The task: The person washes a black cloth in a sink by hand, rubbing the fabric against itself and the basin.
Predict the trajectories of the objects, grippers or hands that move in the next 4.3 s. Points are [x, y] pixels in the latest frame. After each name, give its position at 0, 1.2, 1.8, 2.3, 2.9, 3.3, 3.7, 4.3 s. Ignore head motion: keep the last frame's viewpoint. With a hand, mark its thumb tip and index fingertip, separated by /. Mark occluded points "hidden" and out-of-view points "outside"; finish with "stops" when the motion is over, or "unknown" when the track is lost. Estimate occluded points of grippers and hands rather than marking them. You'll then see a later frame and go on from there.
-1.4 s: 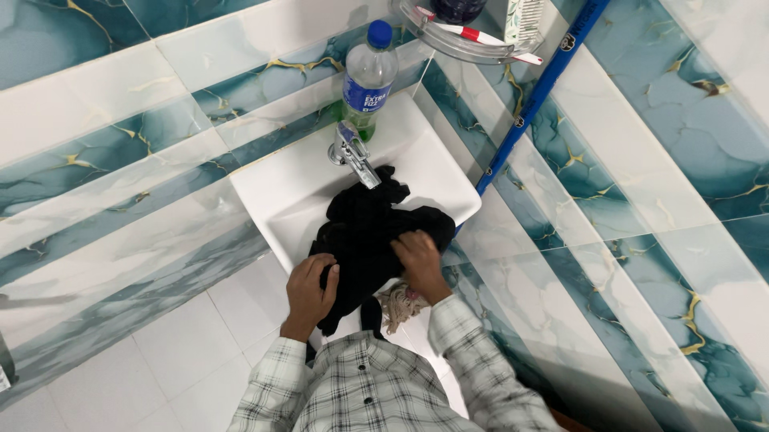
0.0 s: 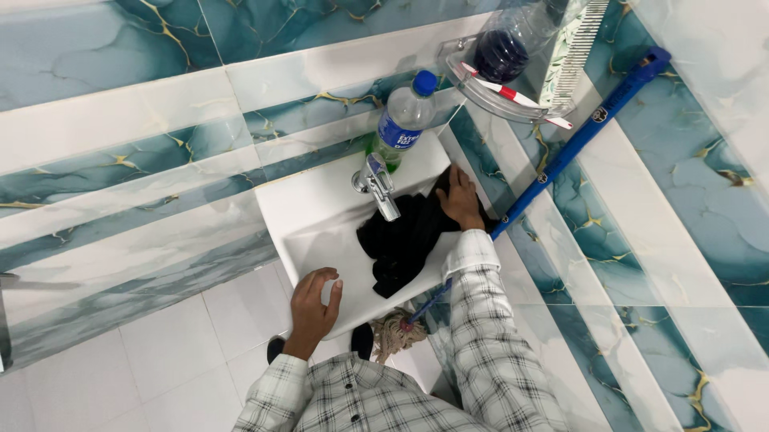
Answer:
black cloth: [411, 235] [410, 230] [409, 230] [408, 241] [407, 238] [361, 251] [393, 243] [400, 245]
right hand: [436, 191]/[454, 160] [414, 185]/[405, 163] [428, 178]/[428, 158] [447, 207]/[472, 207] [431, 224]/[442, 202] [361, 291]/[373, 281] [409, 259]/[426, 251] [424, 253]/[439, 254]

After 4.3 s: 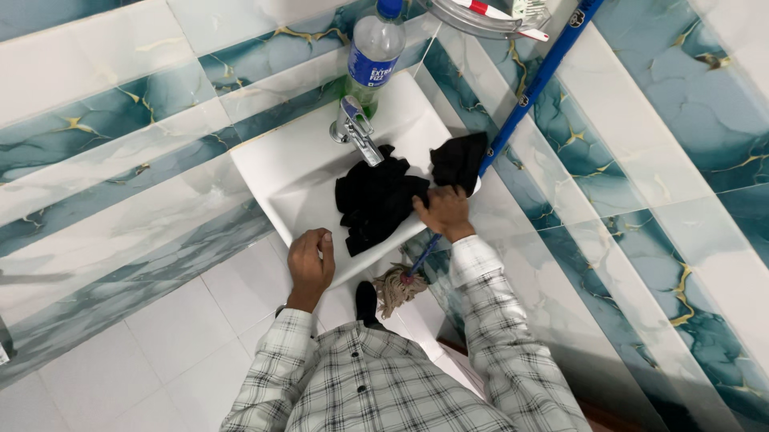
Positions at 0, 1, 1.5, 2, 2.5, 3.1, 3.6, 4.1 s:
black cloth: [390, 196] [355, 221] [362, 215] [367, 208] [340, 216] [341, 234] [332, 235] [333, 222]
left hand: [326, 233]/[328, 235] [329, 235]/[330, 238] [328, 234]/[328, 238] [320, 233]/[323, 235] [284, 289]/[285, 298] [326, 313]/[315, 325] [266, 214]/[235, 203] [310, 260]/[289, 251]
right hand: [414, 199]/[430, 200] [361, 261]/[370, 245] [365, 267]/[366, 243] [397, 244]/[389, 221] [314, 283]/[326, 250] [330, 304]/[325, 269] [390, 280]/[409, 227] [376, 264]/[393, 217]

